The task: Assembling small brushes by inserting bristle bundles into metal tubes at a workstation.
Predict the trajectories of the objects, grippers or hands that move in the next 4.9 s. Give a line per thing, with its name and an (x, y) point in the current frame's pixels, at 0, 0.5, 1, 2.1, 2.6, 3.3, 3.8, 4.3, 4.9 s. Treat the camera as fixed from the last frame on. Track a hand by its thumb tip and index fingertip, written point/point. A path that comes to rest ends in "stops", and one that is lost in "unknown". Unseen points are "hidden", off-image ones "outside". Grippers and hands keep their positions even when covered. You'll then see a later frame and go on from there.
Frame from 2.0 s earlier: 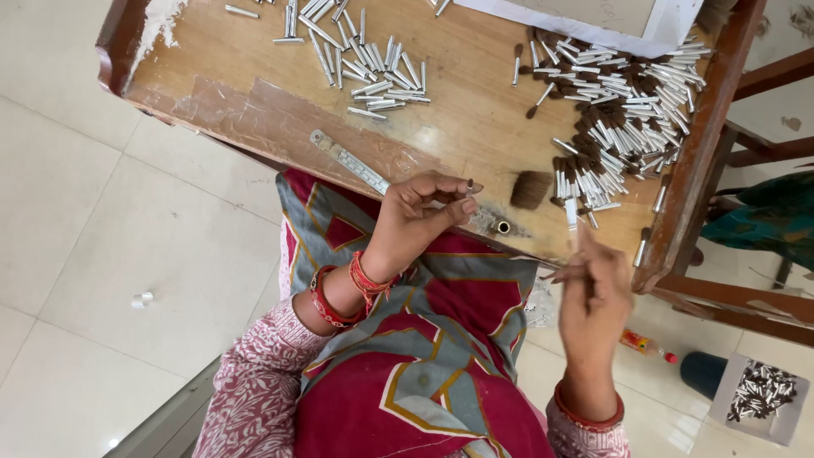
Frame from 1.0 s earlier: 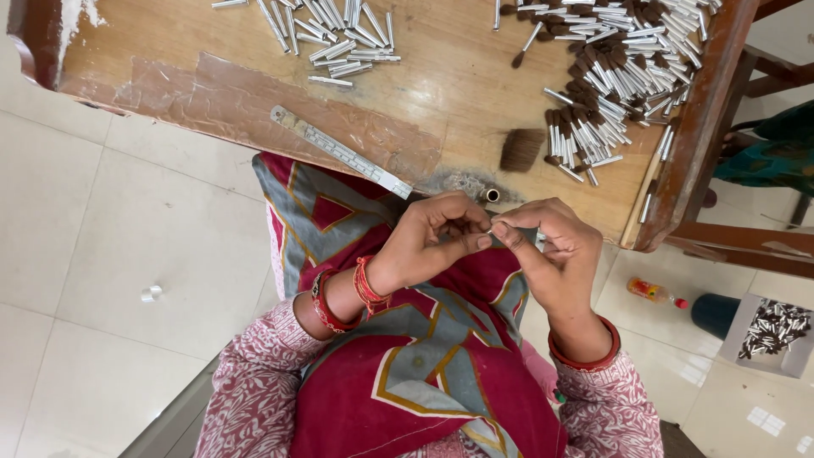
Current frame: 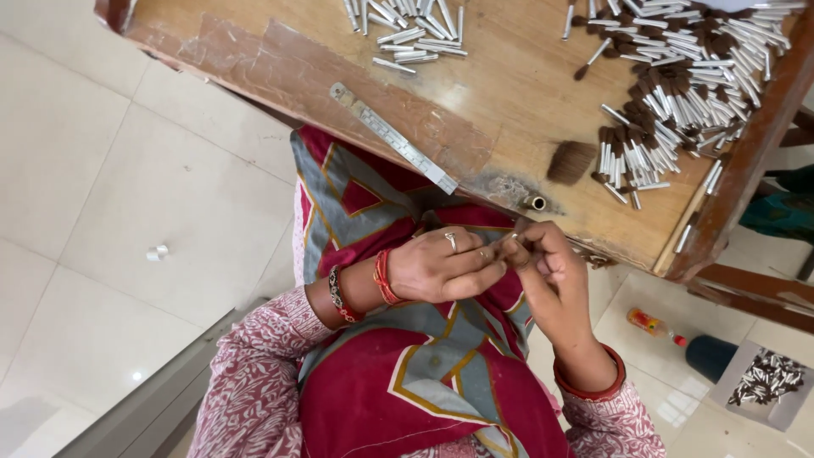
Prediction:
large bundle of brown bristles: (571, 163) (571, 163) (571, 163) (571, 163) (571, 163) (565, 194) (573, 188) (580, 187) (576, 166)
silver tube with brown bristle tip: (509, 240) (463, 209) (462, 204) (501, 236) (571, 224) (603, 200) (626, 183) stops
small tuft of brown bristles: hidden hidden hidden hidden hidden hidden hidden (566, 220) (552, 212)
left hand: (483, 271)/(503, 265) (420, 197)/(423, 167) (416, 193)/(429, 169) (494, 250)/(499, 238) (545, 233)/(557, 203) (567, 182)/(571, 175) (557, 195)/(585, 160) (563, 206)/(582, 161) (537, 168)/(538, 130)
right hand: (510, 250)/(512, 244) (471, 223)/(473, 205) (470, 217)/(470, 199) (514, 234)/(511, 222) (586, 216)/(592, 213) (592, 232)/(569, 205) (568, 227)/(571, 219) (569, 231)/(568, 224) (564, 230)/(562, 211)

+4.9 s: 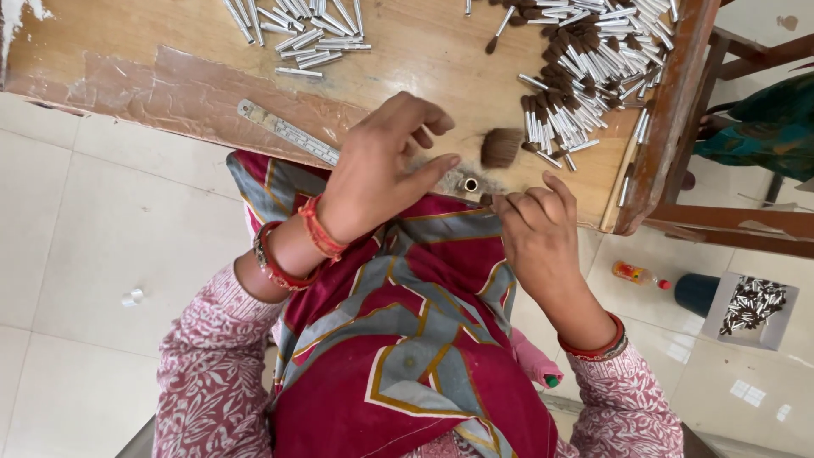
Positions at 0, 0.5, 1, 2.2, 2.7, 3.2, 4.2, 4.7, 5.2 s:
small brass cylinder mould: (471, 184) (471, 184) (471, 184) (472, 203) (469, 212) (466, 210) (471, 202) (478, 202) (487, 206)
silver metal tube: (299, 71) (299, 71) (299, 71) (299, 71) (299, 71) (299, 71) (341, 116) (349, 107) (349, 107)
small tuft of brown bristles: (487, 200) (476, 230) (480, 241) (478, 204) (473, 211) (469, 210) (472, 201) (479, 202) (489, 206)
left hand: (450, 164)/(440, 127) (468, 241)/(472, 223) (475, 245)/(478, 248) (455, 211)/(468, 193) (450, 222)/(461, 169) (453, 223)/(460, 168) (308, 113)/(315, 103) (342, 123)/(345, 109) (479, 227)/(472, 197)
right hand: (503, 215)/(496, 197) (491, 238)/(488, 229) (483, 252)/(486, 232) (481, 217)/(483, 192) (475, 232)/(480, 202) (469, 221)/(475, 199) (467, 211)/(473, 199) (475, 211)/(474, 192) (491, 218)/(488, 197)

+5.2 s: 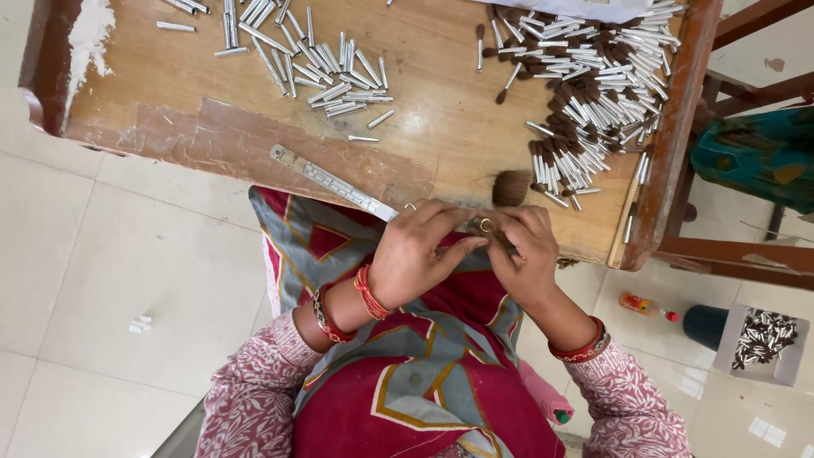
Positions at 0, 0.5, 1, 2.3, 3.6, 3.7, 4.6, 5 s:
small brass cylinder mould: (486, 225) (484, 223) (479, 217) (473, 211) stops
silver metal tube: (362, 139) (362, 139) (362, 139) (362, 139) (362, 139) (362, 139) (475, 262) (480, 268)
small tuft of brown bristles: (487, 225) (485, 223) (480, 217) (485, 254) (465, 256) (468, 255) (477, 265) (480, 271)
left hand: (478, 244)/(470, 216) (480, 237)/(471, 211) (465, 230)/(466, 210) (469, 254)/(484, 260) (447, 245)/(449, 246) (398, 189)/(402, 185) (454, 250)/(459, 246) (459, 253)/(462, 250)
right hand: (490, 237)/(487, 216) (488, 236)/(485, 214) (481, 234)/(485, 204) (497, 258)/(496, 245) (478, 262)/(474, 251) (483, 259)/(478, 249) (488, 268)/(489, 257) (486, 269)/(487, 258)

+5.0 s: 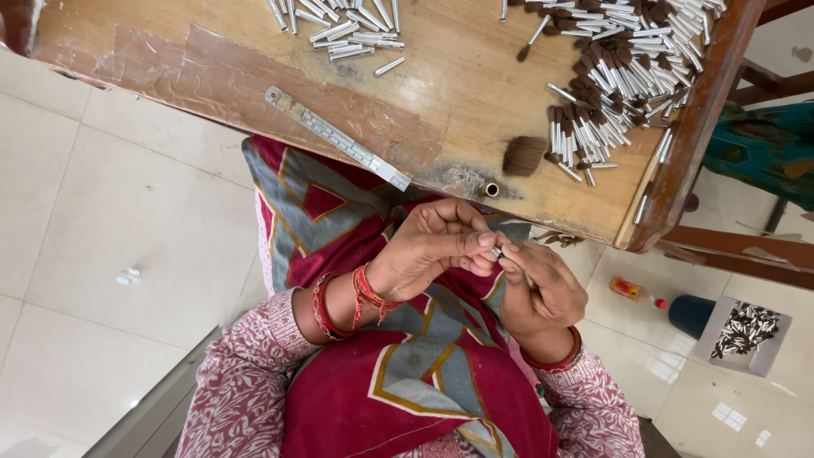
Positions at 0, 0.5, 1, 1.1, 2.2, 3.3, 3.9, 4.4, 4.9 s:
silver metal tube: (496, 252) (489, 235) (491, 241) (490, 241) (493, 238) (473, 232) (450, 170) (470, 172) (478, 181)
thin silver pusher rod: (661, 144) (661, 144) (661, 144) (661, 144) (661, 144) (661, 144) (661, 144) (494, 203) (494, 208)
left hand: (480, 235)/(483, 232) (473, 224)/(475, 222) (471, 230)/(474, 226) (471, 231)/(474, 225) (472, 234)/(477, 225) (477, 231)/(486, 220) (448, 173)/(455, 164) (464, 176)/(465, 169) (471, 191)/(474, 181)
right hand: (507, 254)/(510, 243) (501, 250)/(503, 230) (498, 253)/(499, 227) (496, 253)/(499, 227) (495, 271)/(527, 240) (519, 242)/(541, 229) (650, 183)/(688, 158) (511, 227)/(502, 203) (507, 231)/(500, 207)

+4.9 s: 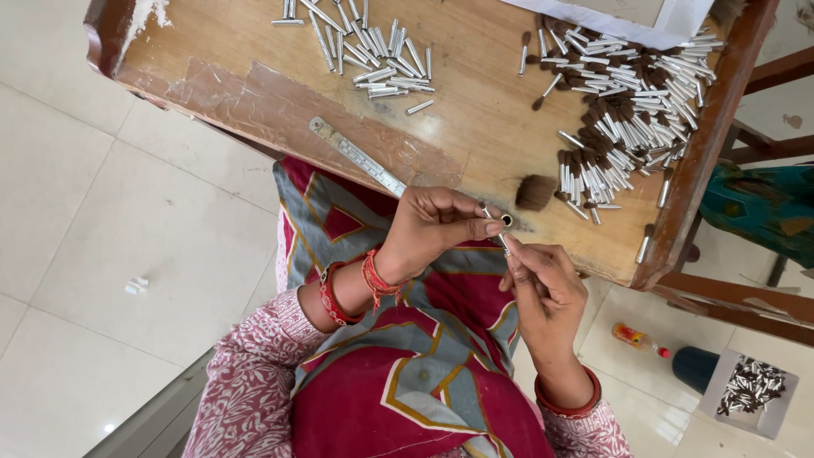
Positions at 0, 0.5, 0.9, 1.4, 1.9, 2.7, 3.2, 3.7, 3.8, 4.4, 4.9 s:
silver metal tube: (490, 218) (506, 232) (501, 251) (505, 253) (485, 253) (445, 227) (443, 225) (444, 237) (447, 240) (468, 258) (460, 256)
thin silver pusher rod: (505, 243) (665, 190) stops
left hand: (485, 226)/(488, 218) (499, 244)/(502, 228) (498, 265)/(498, 254) (497, 266)/(500, 254) (467, 281)/(476, 261) (394, 218)/(408, 194) (401, 219)/(409, 193) (444, 247)/(446, 234) (447, 250)/(449, 237) (466, 269)/(466, 260) (457, 266)/(462, 252)
right hand: (516, 265)/(511, 243) (589, 235)/(599, 225) (510, 256)/(514, 246) (517, 251)/(519, 246) (491, 262)/(492, 255) (453, 236)/(452, 220) (453, 238)/(448, 222) (467, 257)/(468, 248) (474, 251)/(473, 243) (471, 247)/(473, 247) (493, 257)/(477, 243)

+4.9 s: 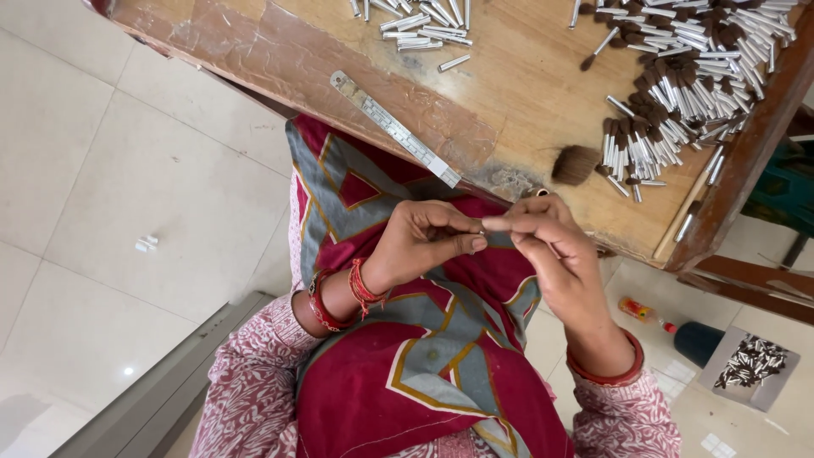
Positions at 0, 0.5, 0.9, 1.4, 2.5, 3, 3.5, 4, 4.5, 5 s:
small brass cylinder mould: (542, 193) (542, 193) (542, 193) (542, 193) (542, 193) (542, 193) (543, 206) (540, 154) (531, 146) (531, 146)
large bundle of brown bristles: (575, 164) (575, 164) (575, 164) (568, 182) (570, 186) (577, 184) (574, 179) (581, 195) (579, 187) (584, 189)
silver metal tube: (481, 234) (473, 221) (516, 227) (614, 196) hidden (624, 202) hidden hidden hidden hidden
small tuft of brown bristles: hidden (468, 216) (504, 219) (603, 185) hidden (611, 190) hidden hidden hidden hidden
small tuft of brown bristles: hidden hidden hidden hidden (579, 201) (619, 217) hidden hidden hidden hidden
left hand: (477, 244)/(483, 230) (474, 230)/(475, 221) (504, 240)/(508, 228) (568, 167)/(577, 162) (556, 204)/(565, 188) (558, 193)/(567, 175) (528, 222)/(541, 199) (533, 175)/(539, 131) (552, 221)/(553, 149) (564, 204)/(565, 128)
right hand: (518, 238)/(501, 221) (482, 259)/(489, 268) (523, 246)/(535, 232) (581, 227)/(592, 210) (570, 210)/(583, 194) (622, 226)/(642, 217) (556, 213)/(567, 196) (562, 211)/(599, 155) (637, 249)/(634, 166) (652, 240)/(625, 150)

